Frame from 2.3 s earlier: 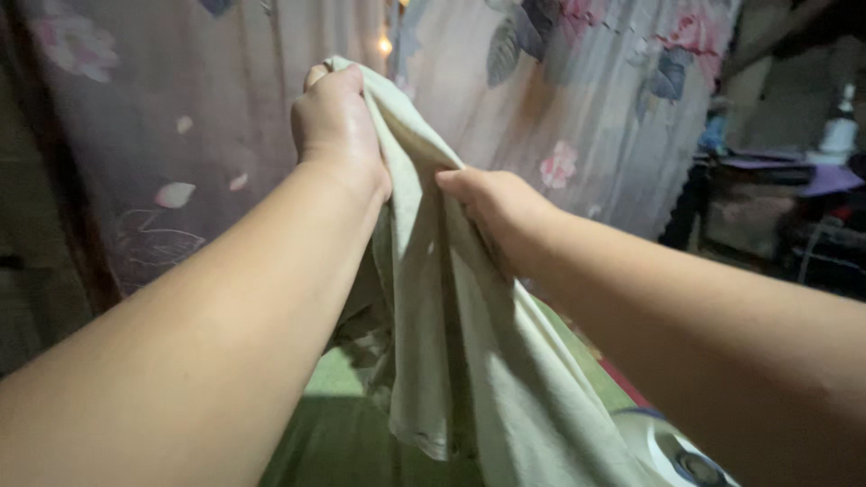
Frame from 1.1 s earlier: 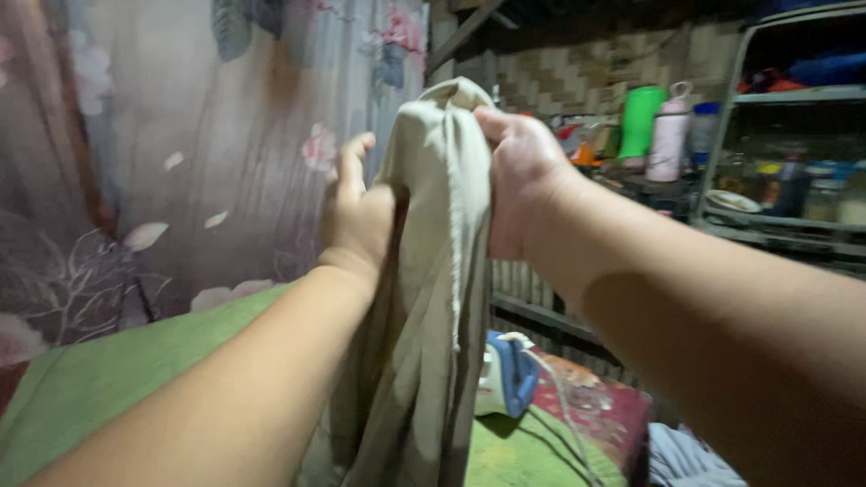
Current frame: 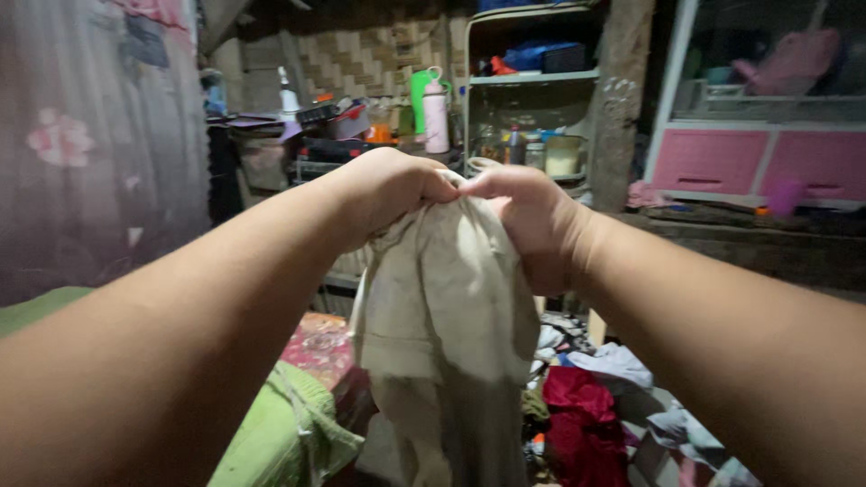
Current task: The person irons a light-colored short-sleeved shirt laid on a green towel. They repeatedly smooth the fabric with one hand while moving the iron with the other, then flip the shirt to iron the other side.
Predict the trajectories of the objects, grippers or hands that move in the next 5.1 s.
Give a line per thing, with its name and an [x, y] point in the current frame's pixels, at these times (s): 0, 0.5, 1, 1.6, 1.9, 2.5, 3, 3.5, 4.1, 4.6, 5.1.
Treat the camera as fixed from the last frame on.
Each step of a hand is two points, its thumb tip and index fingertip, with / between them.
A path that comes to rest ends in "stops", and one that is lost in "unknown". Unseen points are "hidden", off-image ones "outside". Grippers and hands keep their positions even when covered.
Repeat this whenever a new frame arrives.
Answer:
cream short-sleeved shirt: [444, 331] [436, 280] [453, 289] [410, 328] [432, 298] [297, 285] [80, 329] outside outside outside outside
left hand: [449, 198]/[465, 199] [403, 243]/[441, 259] [389, 206]/[434, 207] [434, 154]/[424, 162] [382, 296]/[376, 295] outside/[6, 58] outside outside outside outside outside
right hand: [468, 194]/[426, 231] [485, 79]/[450, 91] [500, 97]/[464, 107] [458, 171]/[418, 195] [479, 94]/[443, 103] [412, 169]/[410, 177] [294, 137]/[274, 136] [199, 83]/[177, 87] [79, 148]/[75, 162] outside [8, 403]/[18, 370]

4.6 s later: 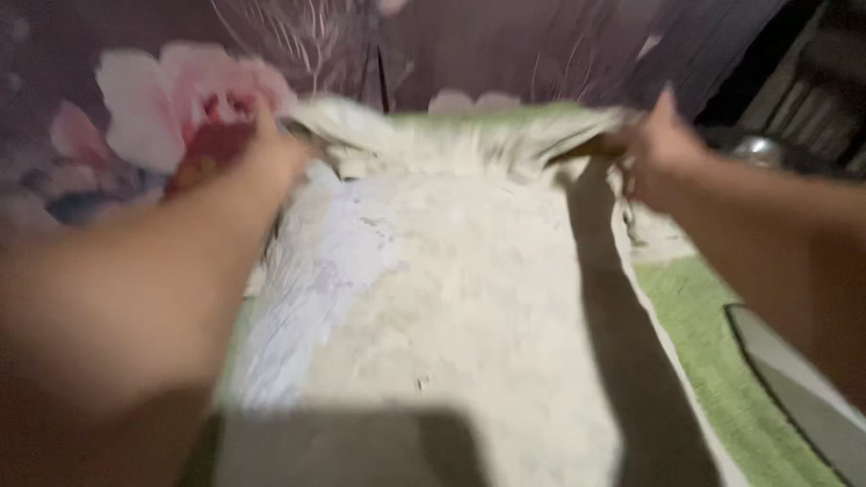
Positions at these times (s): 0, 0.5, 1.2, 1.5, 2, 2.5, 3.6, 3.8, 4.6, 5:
cream short-sleeved shirt: [447, 318] [436, 313] [448, 345] [430, 362] [495, 416] [495, 448] [508, 425] [514, 439] [480, 335] [498, 311]
left hand: [314, 144]/[257, 93] [318, 269]/[279, 229] [292, 362]/[322, 373] [189, 400]/[284, 393] outside/[227, 453] outside/[293, 470] [198, 446]/[203, 437] [134, 467]/[129, 456] [479, 293]/[468, 250] [480, 194]/[469, 164]
right hand: [647, 78]/[629, 94] [558, 252]/[576, 210] [674, 428]/[697, 419] [728, 437]/[742, 430] outside outside outside outside [540, 346]/[539, 299] [579, 219]/[582, 199]

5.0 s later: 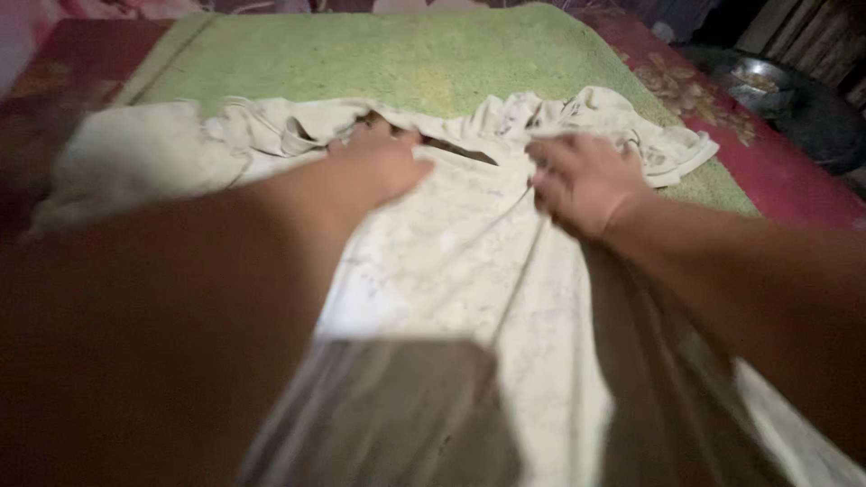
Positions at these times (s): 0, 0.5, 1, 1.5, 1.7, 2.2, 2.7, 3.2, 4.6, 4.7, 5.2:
cream short-sleeved shirt: [453, 291] [457, 304] [459, 295] [457, 321] [487, 347] [467, 336] [456, 351] [394, 338] [392, 306] [404, 299] [411, 293]
blue and white clothes iron: outside outside outside outside outside outside [693, 270] [594, 208] [519, 184] [519, 185] [533, 188]
left hand: [425, 154]/[411, 115] [422, 152]/[423, 92] [498, 78]/[477, 38] [537, 201]/[509, 165] [553, 224]/[516, 175] [535, 272]/[501, 214] [469, 330]/[437, 265] [409, 279]/[369, 216] [251, 136]/[222, 98] [249, 121]/[218, 84] [333, 63]/outside
right hand: [543, 181]/[546, 155] [650, 156]/[653, 142] [635, 117]/[633, 120] [673, 174]/[673, 127] [702, 214]/[694, 157] outside/[811, 246] [666, 211]/[622, 140] [498, 159]/[484, 120] [492, 123]/[467, 86] [492, 122]/[465, 87] [505, 126]/[474, 86]

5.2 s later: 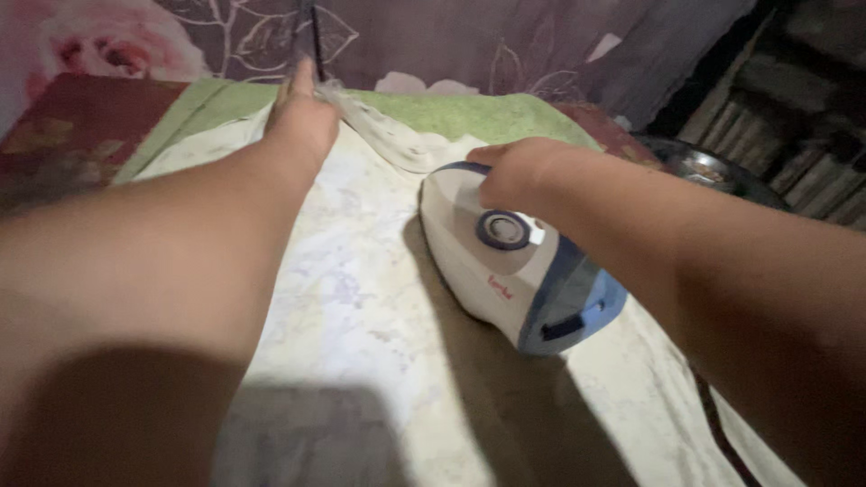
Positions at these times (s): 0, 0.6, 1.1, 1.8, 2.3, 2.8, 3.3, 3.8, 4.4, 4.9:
cream short-sleeved shirt: [392, 352] [382, 385] [345, 376] [343, 376] [346, 390] [356, 382] [370, 373] [374, 382] [352, 383] [351, 385]
blue and white clothes iron: [518, 257] [431, 350] [344, 241] [330, 213] [386, 435] [363, 246] [351, 249] [382, 246] [330, 343] [325, 392]
left hand: [332, 125]/[304, 64] [247, 312]/[206, 258] [244, 304]/[201, 249] [224, 301]/[199, 253] [217, 301]/[199, 254] [146, 267]/[103, 233] [33, 204]/outside [179, 254]/[149, 227] [223, 298]/[171, 252] [211, 297]/[180, 252]
right hand: [495, 199]/[465, 159] [415, 272]/[386, 209] [329, 190]/[305, 145] [299, 167]/[274, 126] [385, 316]/[367, 258] [343, 174]/[326, 142] [336, 176]/[319, 143] [357, 174]/[340, 137] [328, 265]/[306, 204] [337, 295]/[315, 237]

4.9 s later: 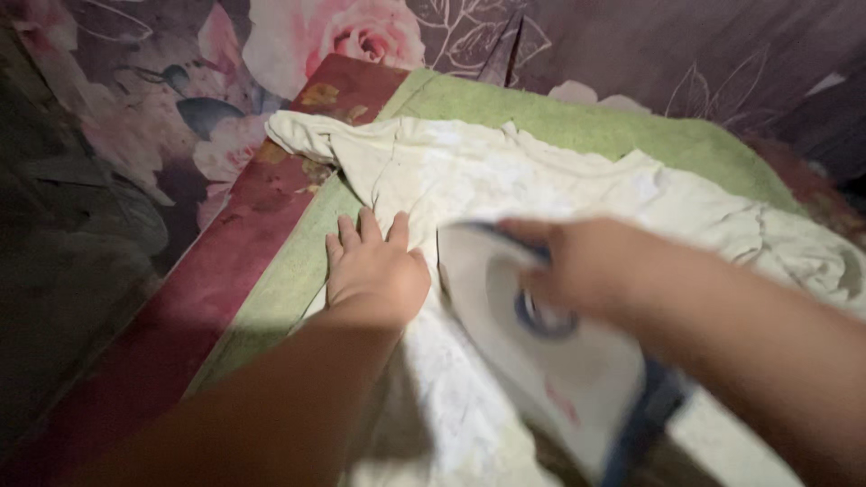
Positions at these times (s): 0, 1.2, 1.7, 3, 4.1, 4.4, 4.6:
cream short-sleeved shirt: [501, 358] [529, 353] [526, 383] [588, 401] [576, 405] [581, 406] [585, 403]
blue and white clothes iron: [558, 341] [653, 288] [757, 437] [861, 442] outside [818, 483] [774, 409]
left hand: [415, 251]/[398, 211] [429, 246]/[403, 202] [588, 332]/[566, 271] [656, 396]/[631, 323] [639, 380]/[619, 319] [635, 378]/[622, 321] [628, 373]/[614, 317]
right hand: [531, 276]/[514, 224] [628, 215]/[616, 186] [728, 333]/[714, 284] [841, 359]/[821, 302] [824, 444]/[785, 350] [804, 420]/[760, 332] [755, 349]/[715, 276]

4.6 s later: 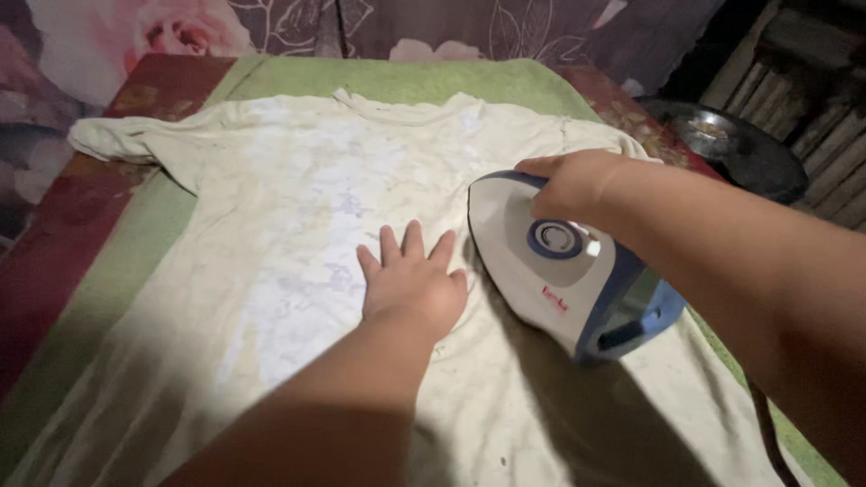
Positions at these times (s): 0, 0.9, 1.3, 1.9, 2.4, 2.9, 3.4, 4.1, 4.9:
cream short-sleeved shirt: [433, 311] [434, 310] [434, 316] [420, 276] [417, 274] [435, 298] [442, 306] [414, 338] [396, 343]
blue and white clothes iron: [568, 264] [578, 264] [722, 412] [644, 275] [664, 315] [830, 452] outside outside outside
left hand: [457, 273]/[444, 232] [444, 270]/[434, 231] [457, 272]/[438, 241] [510, 278]/[493, 229] [512, 273]/[496, 226] [649, 465]/[622, 371] [719, 460]/[704, 449] [458, 456]/[445, 380] [435, 483]/[420, 394]
right hand: [539, 220]/[510, 172] [550, 207]/[533, 171] [712, 326]/[677, 255] [606, 212]/[589, 169] [642, 244]/[622, 196] [797, 366]/[758, 291] outside [693, 474]/[640, 366] outside/[559, 404]

